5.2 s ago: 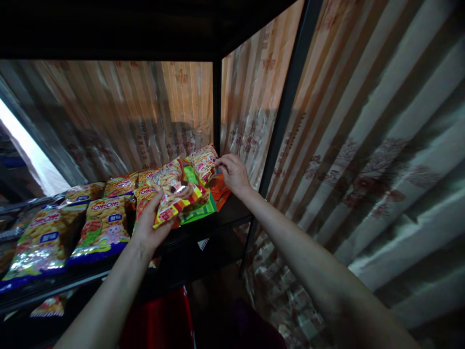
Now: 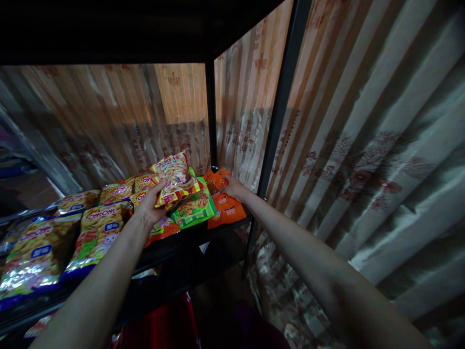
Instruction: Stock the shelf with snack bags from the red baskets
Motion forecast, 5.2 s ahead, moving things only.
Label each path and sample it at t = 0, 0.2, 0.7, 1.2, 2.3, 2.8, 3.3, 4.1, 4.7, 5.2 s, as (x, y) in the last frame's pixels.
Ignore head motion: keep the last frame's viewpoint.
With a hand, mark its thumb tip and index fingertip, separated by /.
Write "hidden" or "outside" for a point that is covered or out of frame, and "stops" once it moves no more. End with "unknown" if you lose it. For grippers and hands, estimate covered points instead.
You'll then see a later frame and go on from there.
red and yellow striped snack bag: (173, 177) (173, 178) (174, 178) (171, 175) (200, 155) (189, 161) (201, 160) (215, 174) stops
red and yellow striped snack bag: hidden hidden hidden hidden (224, 172) (219, 183) (218, 179) stops
flat orange snack pouch: hidden (214, 172) (206, 175) (218, 189) (225, 201) stops
left hand: (169, 181)/(175, 181) (169, 182)/(176, 181) (169, 181)/(176, 180) (165, 180)/(171, 178) (196, 157)/(199, 157) (185, 163)/(187, 160) (192, 164)/(193, 160) (161, 197)/(165, 192) (157, 220)/(158, 208) (160, 219)/(157, 204)

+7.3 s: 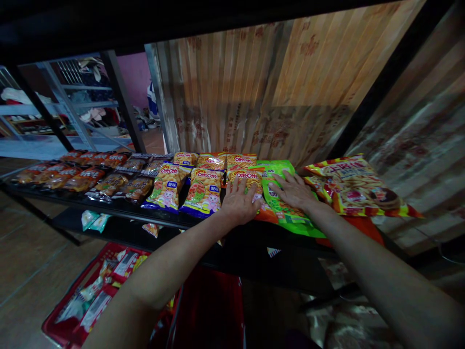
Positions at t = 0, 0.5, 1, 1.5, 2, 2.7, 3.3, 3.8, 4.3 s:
left hand: (262, 202)/(255, 185) (245, 197)/(242, 180) (276, 204)/(267, 187) (270, 205)/(264, 192) (270, 204)/(263, 192) (270, 205)/(264, 193) (269, 204)/(262, 194) (264, 204)/(259, 194) (263, 203)/(259, 190)

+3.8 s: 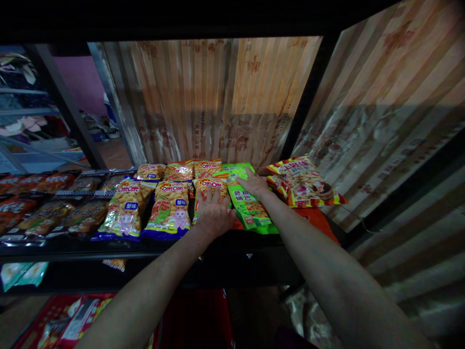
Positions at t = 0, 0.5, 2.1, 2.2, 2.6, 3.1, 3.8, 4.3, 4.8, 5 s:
yellow snack bag with blue trim: (169, 208) (169, 208) (167, 204) (167, 204) (160, 205) stops
yellow snack bag with blue trim: (150, 172) (150, 172) (150, 172) (150, 172) (150, 172) (146, 171) (134, 173) (120, 171) stops
left hand: (234, 210)/(228, 200) (233, 210)/(228, 196) (179, 213)/(178, 197) (179, 213)/(178, 197) (147, 208)/(146, 192) (135, 212)/(136, 196) (100, 206)/(97, 195) (91, 208)/(90, 199) (84, 210)/(80, 200) (78, 195)/(76, 188)
right hand: (236, 177)/(247, 168) (234, 177)/(245, 169) (175, 183)/(180, 180) (176, 182)/(182, 178) (151, 166)/(155, 168) (135, 177)/(146, 173) (129, 168)/(135, 171) (111, 194)/(117, 187) unknown

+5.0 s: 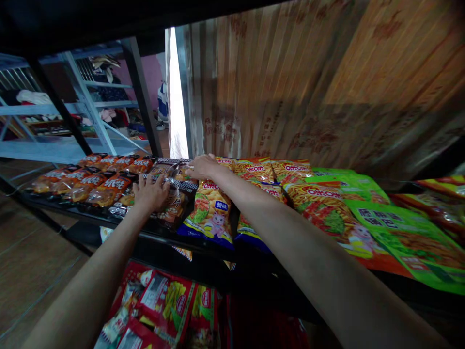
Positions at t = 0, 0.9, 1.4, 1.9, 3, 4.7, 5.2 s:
yellow snack bag with blue trim: (211, 212) (211, 212) (211, 212) (211, 212) (211, 212) (205, 202) (203, 201)
left hand: (169, 184)/(164, 176) (167, 176)/(164, 172) (165, 175)/(162, 173) (194, 178)/(195, 172) (192, 180)/(187, 170) (218, 221)/(217, 197) (212, 220)/(213, 196)
right hand: (186, 171)/(191, 170) (202, 212)/(198, 201) (202, 212)/(199, 200) (202, 212)/(199, 200) (202, 213)/(199, 200) (219, 174)/(219, 176) (217, 173)/(218, 176)

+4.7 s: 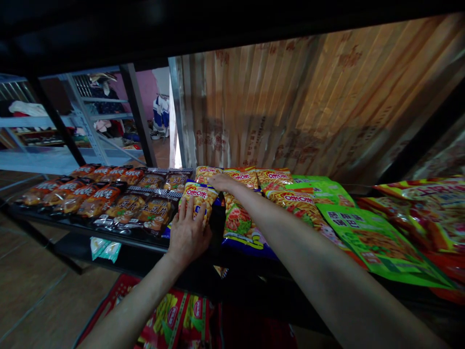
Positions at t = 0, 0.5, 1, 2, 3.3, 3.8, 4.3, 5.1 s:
left hand: (205, 226)/(204, 203) (200, 226)/(201, 203) (200, 221)/(200, 202) (207, 219)/(202, 199) (281, 262)/(269, 221) (259, 242)/(257, 219) (256, 235)/(254, 216) (209, 236)/(205, 217)

